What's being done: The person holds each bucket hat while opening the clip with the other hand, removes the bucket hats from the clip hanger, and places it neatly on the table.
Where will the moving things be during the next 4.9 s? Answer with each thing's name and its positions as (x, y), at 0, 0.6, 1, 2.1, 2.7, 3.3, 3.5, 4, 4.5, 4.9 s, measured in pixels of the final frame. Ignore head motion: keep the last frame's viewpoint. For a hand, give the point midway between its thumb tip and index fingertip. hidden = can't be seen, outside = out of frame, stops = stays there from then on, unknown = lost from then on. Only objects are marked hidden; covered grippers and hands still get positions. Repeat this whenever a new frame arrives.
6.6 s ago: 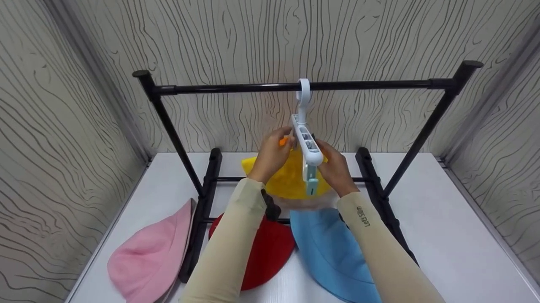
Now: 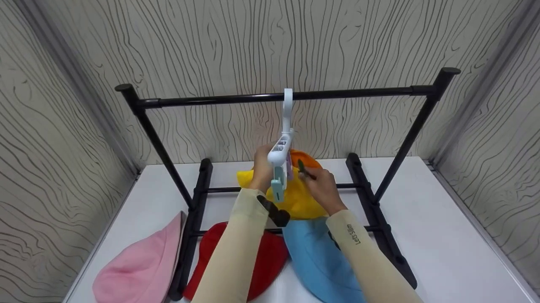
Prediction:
yellow bucket hat: (295, 195) (298, 197) (298, 195) (297, 193) (302, 192) (307, 194) (311, 197) (324, 205) (334, 208) (343, 212)
right hand: (305, 179) (307, 180) (308, 181) (313, 178) (317, 174) (322, 176) (325, 179) (339, 186) (354, 188) (367, 190)

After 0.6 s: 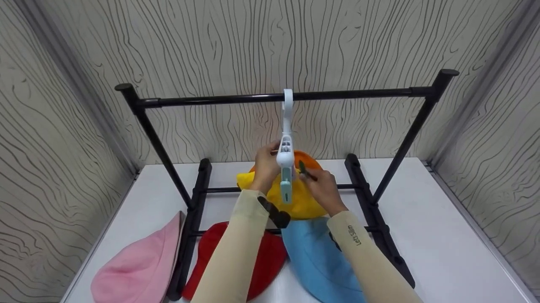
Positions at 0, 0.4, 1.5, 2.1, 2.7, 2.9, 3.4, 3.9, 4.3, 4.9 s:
yellow bucket hat: (297, 197) (297, 195) (296, 194) (301, 192) (306, 195) (310, 197) (323, 205) (333, 209) (343, 212) (360, 220)
left hand: (293, 152) (292, 152) (289, 158) (280, 162) (276, 166) (277, 167) (276, 181) (276, 190) (278, 198) unknown
right hand: (306, 180) (307, 181) (312, 178) (316, 175) (321, 176) (325, 179) (338, 186) (353, 188) (366, 191) (385, 196)

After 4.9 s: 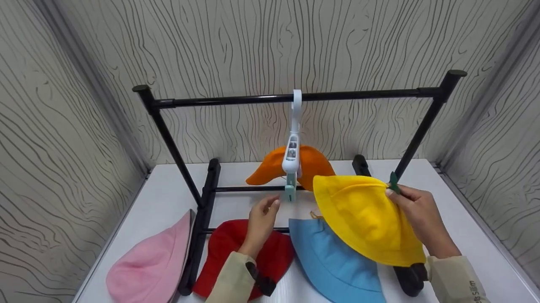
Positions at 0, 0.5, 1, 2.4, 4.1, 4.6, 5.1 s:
yellow bucket hat: (368, 219) (380, 226) (390, 232) (406, 248) hidden hidden (401, 258)
right hand: (393, 195) (405, 202) (416, 207) (444, 230) unknown

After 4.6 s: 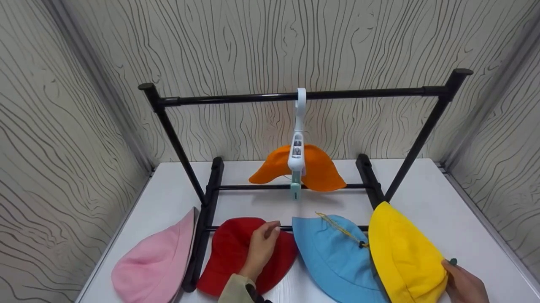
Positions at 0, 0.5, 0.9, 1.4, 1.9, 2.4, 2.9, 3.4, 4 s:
left hand: (287, 232) (285, 232) (284, 229) (280, 222) (276, 208) (274, 195) (276, 182) (278, 172) (282, 160)

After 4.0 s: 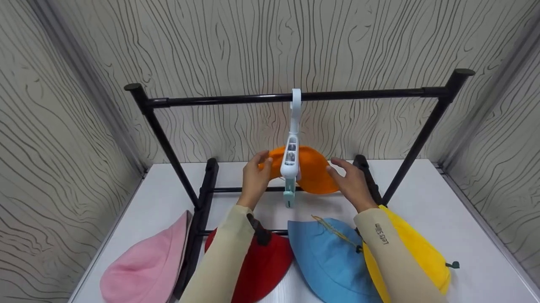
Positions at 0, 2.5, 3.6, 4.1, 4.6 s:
orange bucket hat: (305, 168) (302, 179) (303, 187) stops
right hand: (336, 170) (315, 174) (309, 177) stops

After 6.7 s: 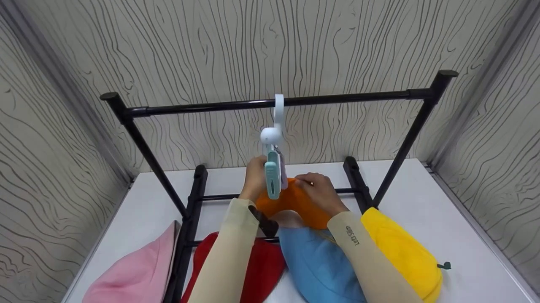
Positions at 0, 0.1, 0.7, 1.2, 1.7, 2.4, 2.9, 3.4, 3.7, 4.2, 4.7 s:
orange bucket hat: (294, 199) (294, 199) (298, 202) (292, 201) (292, 199) (299, 197) (302, 195) (303, 195) (307, 193) (315, 195) (323, 194)
white clip hanger: (275, 141) (275, 141) (283, 143) (284, 148) (284, 150) hidden hidden (276, 144) stops
left hand: (285, 172) (284, 172) (287, 162) stops
right hand: (300, 188) (300, 188) (302, 188) (305, 189) (308, 188) (310, 185) (315, 184) (319, 183) (321, 181) (327, 180) (339, 179)

